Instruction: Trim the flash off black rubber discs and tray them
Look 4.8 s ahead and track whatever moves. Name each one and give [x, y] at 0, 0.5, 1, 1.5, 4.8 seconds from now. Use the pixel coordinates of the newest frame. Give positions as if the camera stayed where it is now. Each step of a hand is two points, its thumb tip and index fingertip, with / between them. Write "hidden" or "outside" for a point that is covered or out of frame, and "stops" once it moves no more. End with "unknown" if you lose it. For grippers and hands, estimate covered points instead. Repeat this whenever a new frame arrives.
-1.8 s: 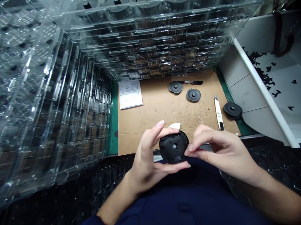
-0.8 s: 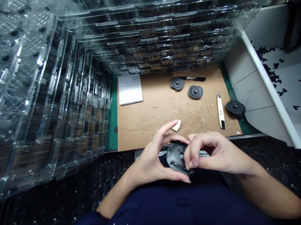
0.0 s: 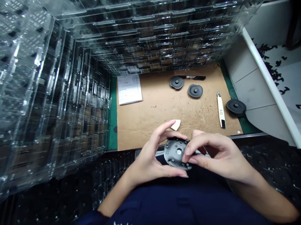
left hand: [187, 183]/[175, 123] [186, 183]/[178, 124] [187, 177]/[179, 123] [186, 175]/[175, 123] unknown
right hand: [190, 162]/[187, 156] [186, 163]/[181, 158] [186, 160]/[181, 157] [194, 154]/[192, 151] outside

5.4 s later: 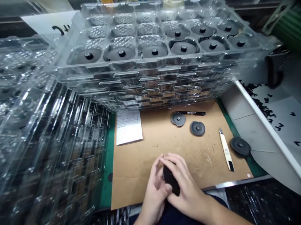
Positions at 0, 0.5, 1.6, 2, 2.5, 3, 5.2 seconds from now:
black rubber disc: [171, 180] [150, 158] [153, 157] [153, 156] [151, 158] [154, 156] [181, 217]
cream wedge-shaped sponge: [179, 168] [176, 167] [158, 159] [157, 167] [151, 153] [160, 161] [173, 194]
left hand: [169, 183]/[162, 156] [145, 164]/[145, 150] [152, 163]/[147, 151] [152, 162]/[147, 150] [151, 162]/[147, 150] [152, 162]/[148, 149] outside/[178, 191]
right hand: [168, 189]/[164, 162] [175, 172]/[170, 160] [161, 157]/[157, 157] [161, 158]/[156, 159] [156, 155]/[151, 155] [163, 157]/[158, 158] [183, 199]/[172, 197]

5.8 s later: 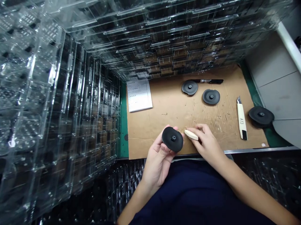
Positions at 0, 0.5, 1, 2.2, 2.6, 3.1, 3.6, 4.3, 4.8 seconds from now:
black rubber disc: [173, 139] [174, 136] [182, 154] [182, 170] [183, 168] [185, 168] [182, 153] [177, 158] [180, 164]
cream wedge-shaped sponge: [191, 135] [170, 147] [173, 139] hidden [192, 142] [184, 154] [170, 166] [167, 169] [185, 150]
left hand: [167, 142]/[170, 127] [174, 146]/[170, 128] [183, 154]/[176, 132] [183, 165]/[185, 144] [185, 173]/[186, 145] [180, 171]/[186, 146] [177, 177]/[183, 142] [179, 170]/[171, 139] [170, 183]/[172, 139]
right hand: [191, 138]/[186, 131] [180, 147]/[170, 138] [185, 155]/[174, 146] [187, 157]/[170, 156] [194, 142]/[186, 137] [196, 163]/[176, 164] [194, 175]/[174, 173] [188, 192]/[169, 183] [199, 171]/[184, 162]

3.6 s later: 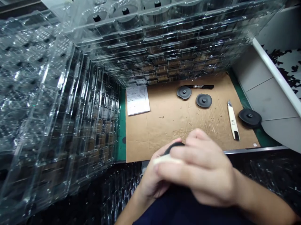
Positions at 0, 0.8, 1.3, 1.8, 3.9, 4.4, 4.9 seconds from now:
black rubber disc: [174, 149] [170, 153] [172, 157] hidden outside outside outside
cream wedge-shaped sponge: [164, 160] [161, 162] [178, 146] [165, 160] hidden hidden [188, 127]
left hand: [169, 169]/[176, 140] [171, 163]/[165, 137] [162, 173]/[166, 137] unknown
right hand: [182, 163]/[165, 162] [177, 180]/[161, 171] [188, 163]/[175, 155] [178, 166]/[163, 167] unknown

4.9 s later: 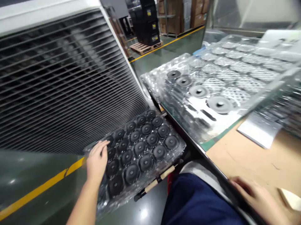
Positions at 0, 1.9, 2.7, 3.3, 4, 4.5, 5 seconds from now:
black rubber disc: hidden outside [284, 155] [280, 158] [278, 158] [287, 163] outside
cream wedge-shaped sponge: [292, 199] [292, 199] [299, 215] [271, 169] [264, 170] [292, 167] outside
right hand: [232, 181]/[229, 183] outside outside [290, 168]/[281, 162] [294, 170]/[284, 162] outside outside

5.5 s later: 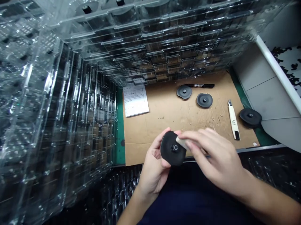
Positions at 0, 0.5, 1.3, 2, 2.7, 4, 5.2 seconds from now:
black rubber disc: [174, 148] [173, 163] [177, 162] [172, 156] [173, 155] [173, 162] hidden
cream wedge-shaped sponge: [182, 142] [187, 142] [192, 142] [169, 153] [203, 146] [188, 133] [159, 157]
left hand: [168, 164]/[166, 132] [174, 173]/[172, 144] [160, 175]/[177, 142] [165, 175]/[170, 139] [168, 176]/[169, 137] [162, 177]/[176, 141] unknown
right hand: [190, 150]/[178, 143] [174, 168]/[157, 166] [190, 141]/[185, 139] [190, 164]/[174, 161] [199, 152]/[192, 136] [189, 134]/[180, 128] [178, 162]/[162, 163]

